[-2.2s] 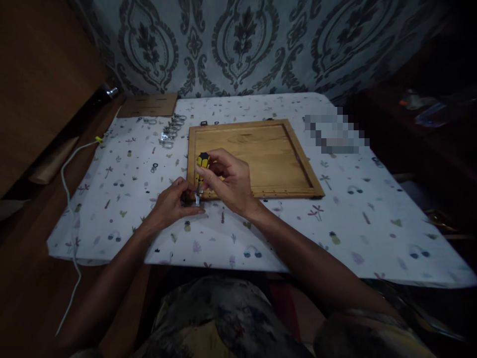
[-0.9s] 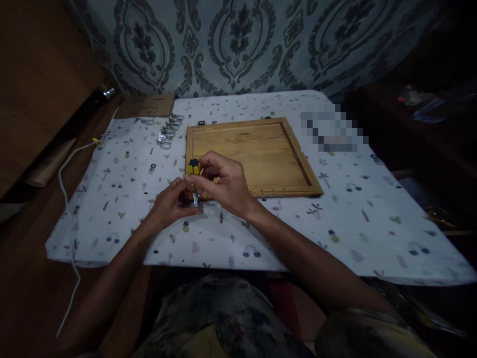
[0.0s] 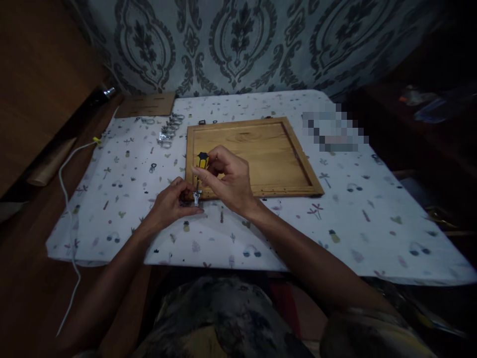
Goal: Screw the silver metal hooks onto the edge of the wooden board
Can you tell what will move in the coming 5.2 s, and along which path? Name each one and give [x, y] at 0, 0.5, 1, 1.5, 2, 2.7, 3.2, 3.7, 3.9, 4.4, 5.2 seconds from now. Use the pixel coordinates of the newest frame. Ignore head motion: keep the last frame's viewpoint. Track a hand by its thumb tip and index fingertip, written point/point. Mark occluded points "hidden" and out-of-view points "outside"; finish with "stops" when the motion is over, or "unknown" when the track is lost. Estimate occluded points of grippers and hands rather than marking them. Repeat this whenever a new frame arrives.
right hand: [188, 167]/[206, 171] [187, 168]/[206, 172] [186, 171]/[206, 173] [185, 170]/[194, 163] [184, 172]/[199, 171] [184, 173]/[201, 170] [189, 167]/[194, 163] [188, 167]/[194, 167] [185, 170]/[202, 169] [187, 170]/[202, 168] [189, 165]/[203, 165]

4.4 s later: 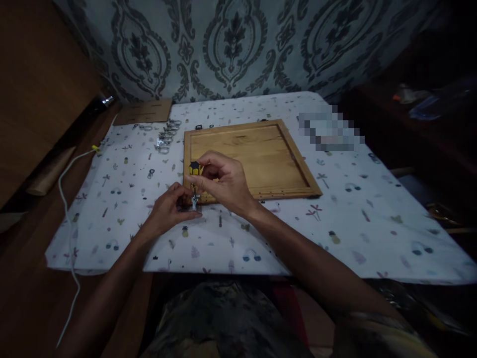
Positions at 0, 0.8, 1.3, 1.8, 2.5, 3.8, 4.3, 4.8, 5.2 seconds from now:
right hand: [182, 177]/[197, 173] [184, 172]/[198, 171] [184, 176]/[182, 171] [178, 182]/[198, 178] [185, 169]/[203, 171] [184, 172]/[202, 174] [187, 167]/[204, 169] [179, 180]/[198, 177] [183, 173]/[203, 174]

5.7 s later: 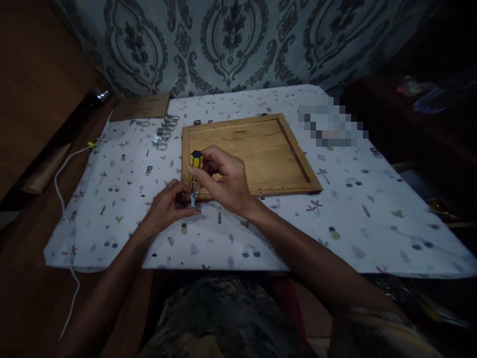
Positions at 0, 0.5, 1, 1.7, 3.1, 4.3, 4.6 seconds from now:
right hand: [181, 169]/[197, 171] [182, 169]/[197, 172] [181, 168]/[199, 174] [186, 163]/[203, 171] [188, 159]/[199, 158] [178, 176]/[201, 172] [184, 165]/[188, 163]

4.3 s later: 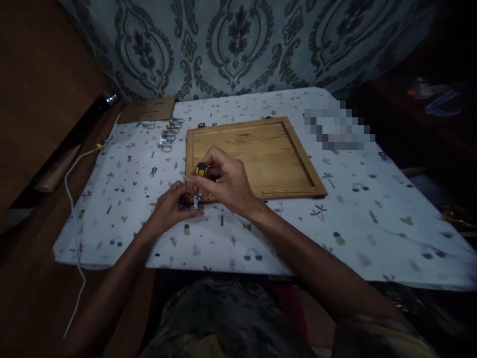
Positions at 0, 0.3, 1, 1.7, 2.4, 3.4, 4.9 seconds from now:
right hand: [182, 178]/[204, 175] [188, 168]/[192, 166] [183, 174]/[203, 174] [185, 170]/[204, 173] [184, 174]/[203, 177] [184, 179]/[190, 178] [180, 177]/[205, 177]

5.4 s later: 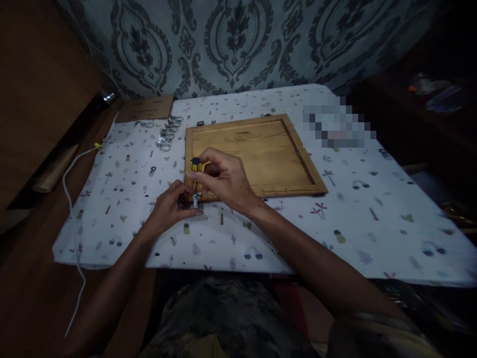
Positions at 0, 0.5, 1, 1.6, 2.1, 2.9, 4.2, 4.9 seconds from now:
right hand: [181, 172]/[201, 172] [181, 172]/[196, 175] [183, 168]/[199, 174] [181, 171]/[201, 176] [180, 176]/[200, 184] [187, 162]/[210, 175] [180, 170]/[206, 172] [180, 174]/[187, 167]

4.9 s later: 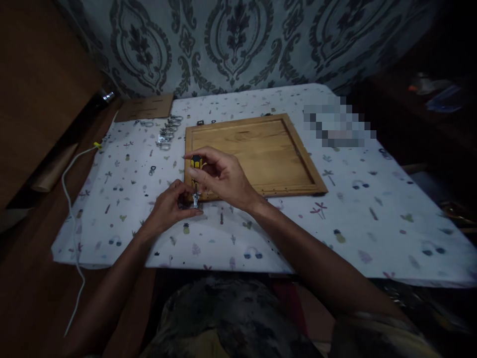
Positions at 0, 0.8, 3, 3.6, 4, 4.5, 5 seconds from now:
right hand: [181, 173]/[187, 166] [182, 170]/[198, 172] [178, 180]/[179, 171] [180, 175]/[188, 174] [185, 168]/[190, 173] [186, 163]/[193, 170] [182, 166]/[189, 173]

